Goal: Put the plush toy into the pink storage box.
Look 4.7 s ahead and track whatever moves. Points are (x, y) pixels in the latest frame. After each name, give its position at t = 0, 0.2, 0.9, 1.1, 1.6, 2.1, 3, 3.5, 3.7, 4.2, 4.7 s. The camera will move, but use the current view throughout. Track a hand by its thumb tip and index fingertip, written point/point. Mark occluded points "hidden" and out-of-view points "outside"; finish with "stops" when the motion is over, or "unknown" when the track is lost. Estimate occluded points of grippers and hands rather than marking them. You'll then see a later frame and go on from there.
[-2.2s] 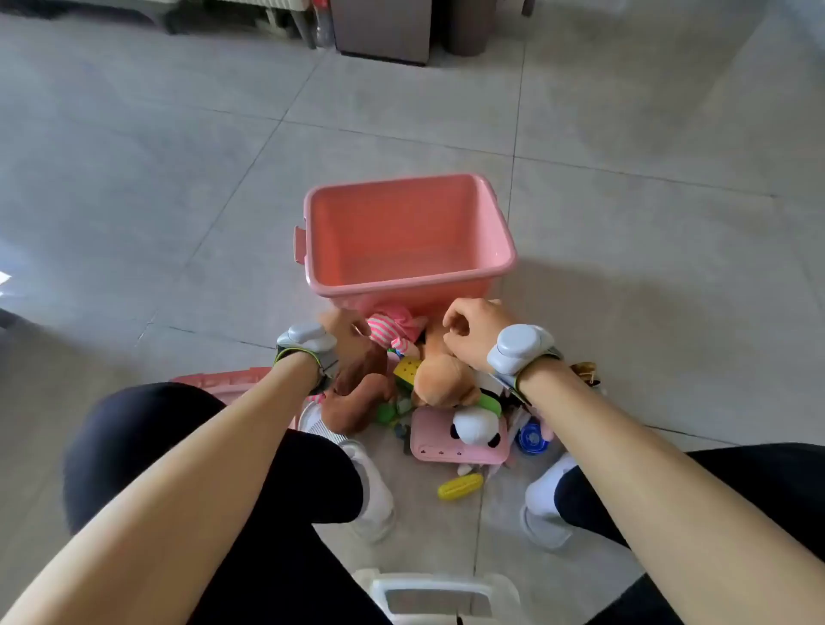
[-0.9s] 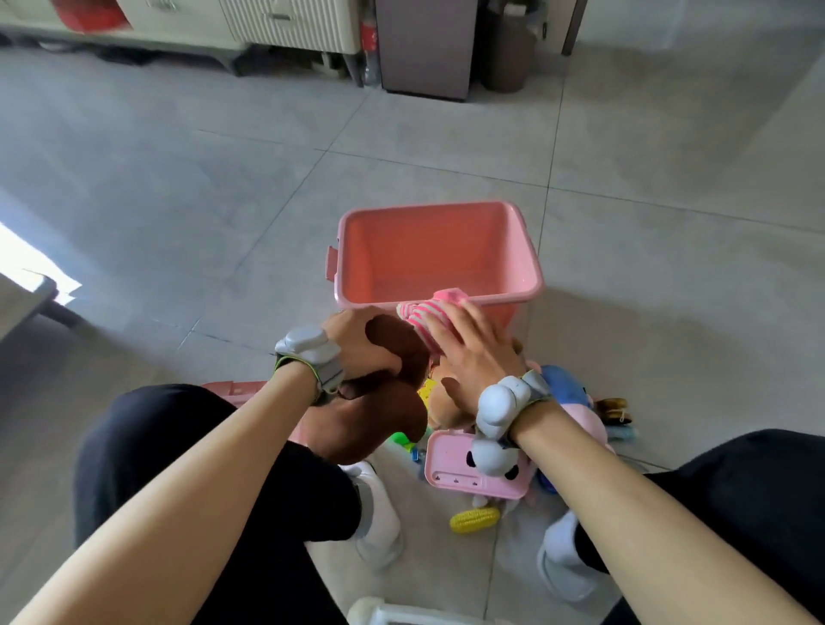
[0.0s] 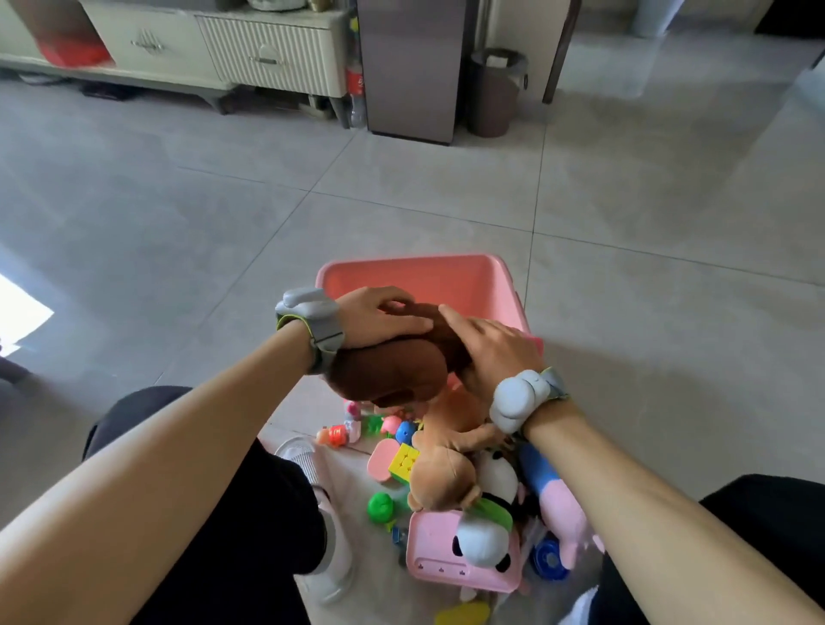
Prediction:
brown-haired plush doll in pink dress: (402, 353) (425, 347) (408, 334) (393, 316) (376, 334) (380, 342) (375, 349) (375, 348) (373, 343) (371, 330) (371, 330)
left hand: (428, 320)/(417, 304) (381, 274)/(375, 301) (405, 279)/(377, 291) (405, 268)/(360, 266) (396, 303)/(355, 309) (389, 340)/(358, 303) (381, 342)/(363, 308) (372, 338)/(368, 310) (381, 345)/(368, 311) (398, 330)/(392, 327) (435, 417)/(440, 409)
right hand: (463, 358)/(438, 298) (463, 356)/(458, 310) (417, 324)/(422, 309) (398, 303)/(403, 298) (409, 312)/(413, 309) (426, 332)/(416, 329) (411, 344)/(400, 336) (411, 340)/(401, 331) (414, 334)/(406, 327) (421, 326)/(416, 319) (498, 411)/(489, 396)

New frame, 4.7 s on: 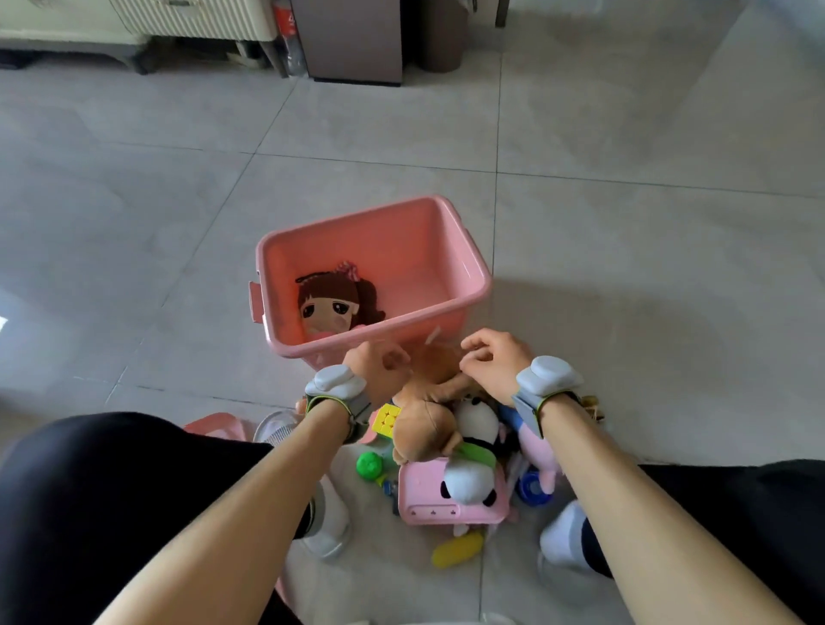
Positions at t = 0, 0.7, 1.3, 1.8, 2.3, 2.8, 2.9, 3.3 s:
brown teddy bear: (429, 402) (436, 387) (429, 364) (427, 383) (421, 380) (406, 301) (402, 292) (384, 273)
left hand: (406, 375)/(411, 367) (446, 457)/(433, 397) (404, 406)/(415, 365) (402, 384)/(420, 348) (404, 379)/(396, 347) (397, 284)/(386, 294) (389, 275)/(381, 288) (362, 263)/(360, 264)
right hand: (468, 361)/(458, 347) (506, 420)/(494, 407) (477, 408)/(477, 367) (449, 403)/(443, 380) (441, 370)/(434, 362) (407, 271)/(416, 267) (398, 261)/(407, 256) (382, 265)/(385, 235)

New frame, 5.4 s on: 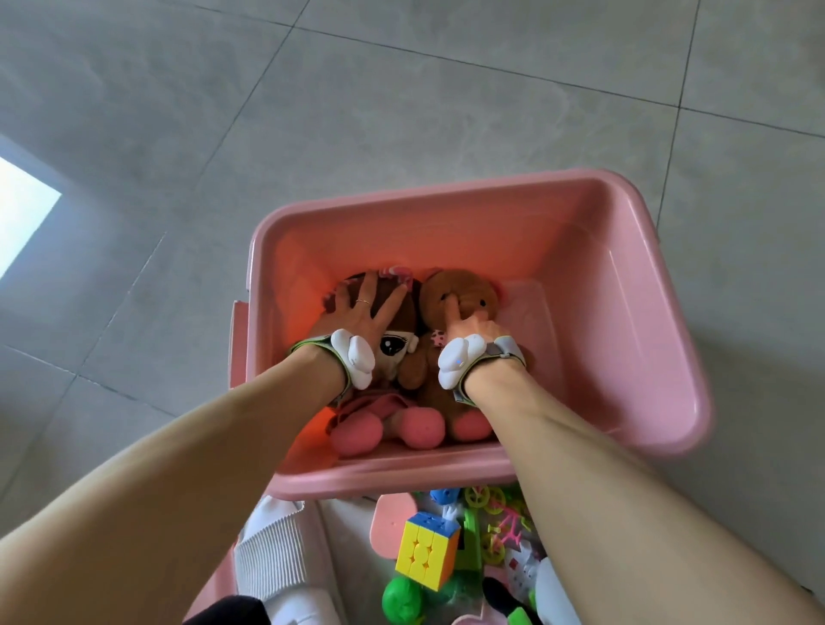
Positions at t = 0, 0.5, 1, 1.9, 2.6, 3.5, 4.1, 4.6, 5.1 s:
brown teddy bear: (449, 348) (456, 348) (485, 364) stops
pink pig plush in blue shirt: outside outside outside outside outside outside outside outside (661, 380)
left hand: (367, 355)/(402, 281) (402, 346)/(397, 296) (478, 414)/(481, 412) outside outside outside outside outside (675, 393)/(642, 399)
right hand: (443, 350)/(412, 325) (461, 364)/(452, 310) (557, 432)/(523, 383) outside outside outside outside outside (658, 483)/(730, 328)

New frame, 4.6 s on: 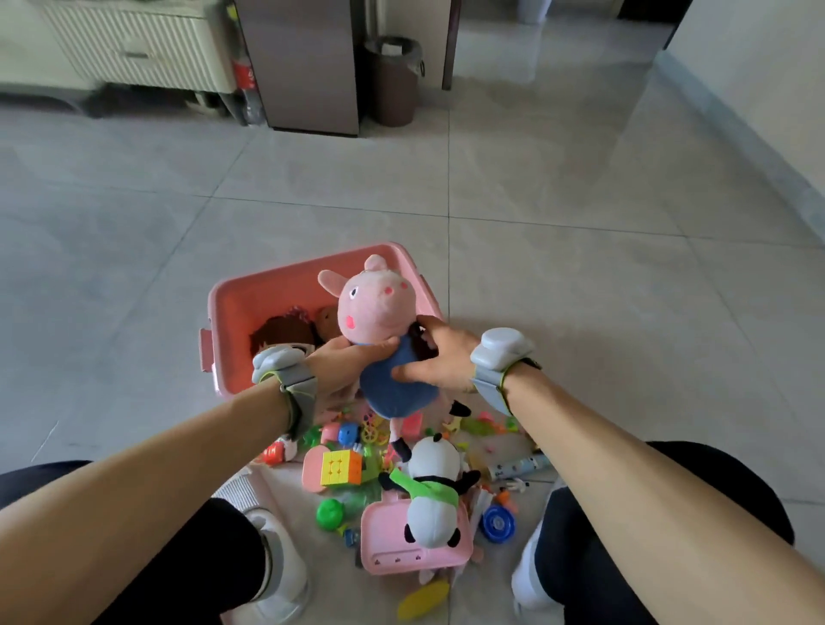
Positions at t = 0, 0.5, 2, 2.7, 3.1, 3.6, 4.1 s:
pink pig plush in blue shirt: (387, 341) (384, 288) (379, 313) (381, 325) stops
left hand: (393, 342)/(394, 346) (383, 287)/(385, 300) (364, 340)/(350, 312) (365, 346)/(346, 312) (364, 347)/(347, 314) (356, 318)/(357, 316) (363, 360)/(365, 353)
right hand: (392, 369)/(402, 329) (379, 310)/(401, 268) (386, 323)/(396, 297) (384, 344)/(394, 320) (391, 333)/(395, 319) (390, 317)/(382, 314) (406, 349)/(395, 342)

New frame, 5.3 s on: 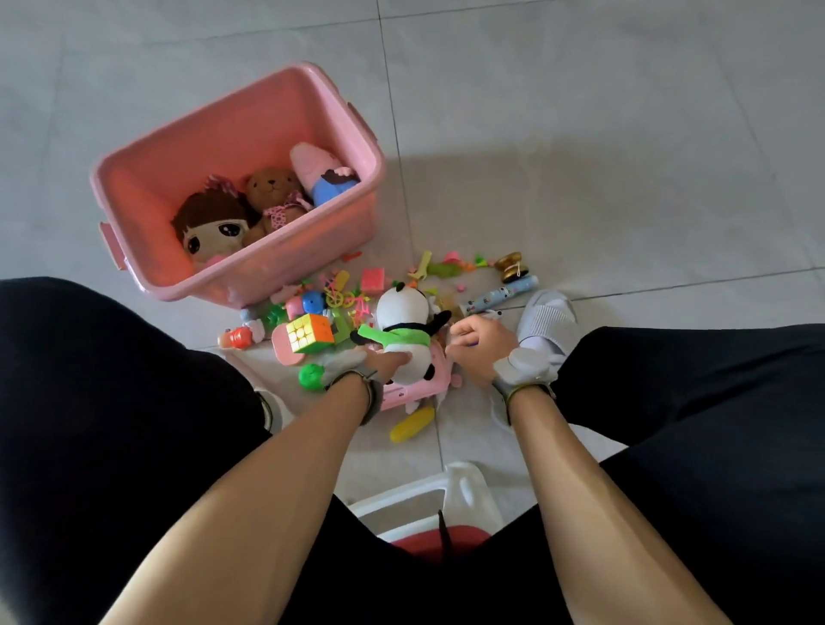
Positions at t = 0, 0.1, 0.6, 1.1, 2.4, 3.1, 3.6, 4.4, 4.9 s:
panda plush with green scarf: (405, 335) (404, 335) (402, 320) (377, 337) (317, 277) (248, 186) (286, 175) (302, 185) (296, 177)
left hand: (410, 352)/(380, 357) (415, 345)/(387, 362) (404, 330)/(392, 343) (355, 340)/(340, 344) (314, 286)/(293, 263) (248, 175)/(243, 194) (290, 166)/(272, 182) (308, 181)/(278, 199) (301, 188)/(274, 181)
right hand: (450, 349)/(449, 333) (447, 348)/(446, 332) (441, 352)/(441, 338) (407, 368)/(386, 299) (321, 271)/(340, 282) (280, 165)/(291, 175) (323, 154)/(321, 160) (320, 169)/(325, 172) (312, 160)/(312, 157)

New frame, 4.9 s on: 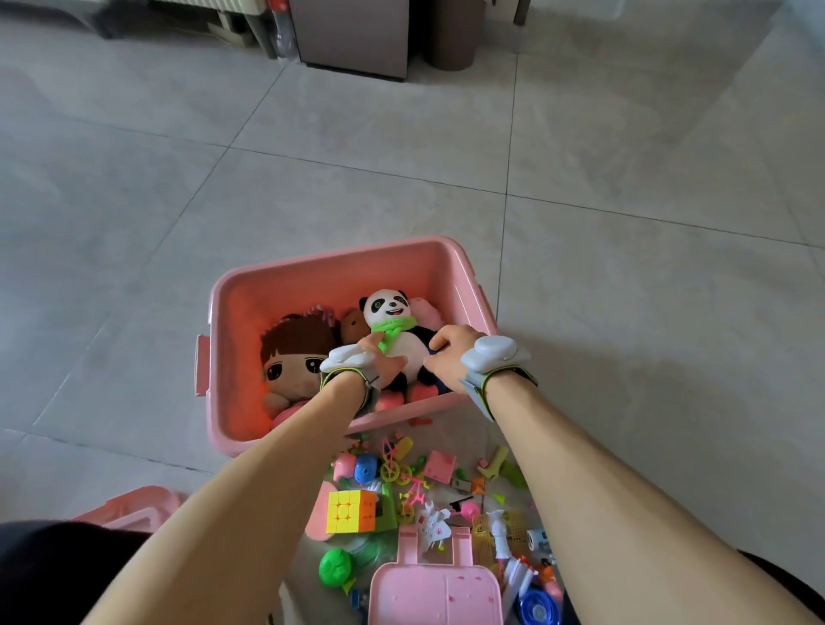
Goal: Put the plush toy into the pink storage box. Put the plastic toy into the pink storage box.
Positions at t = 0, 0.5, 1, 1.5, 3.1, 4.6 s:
pink plastic toy tray: (436, 598) (436, 598) (436, 598) (436, 598) (432, 585) (440, 530)
left hand: (404, 355)/(376, 333) (391, 403)/(404, 401) (376, 544)/(392, 541) outside/(408, 608) (435, 609)/(421, 606) (344, 538)/(348, 488)
right hand: (437, 356)/(434, 344) (431, 421)/(425, 394) (458, 566)/(439, 545) outside/(483, 618) outside (468, 554)/(471, 559)

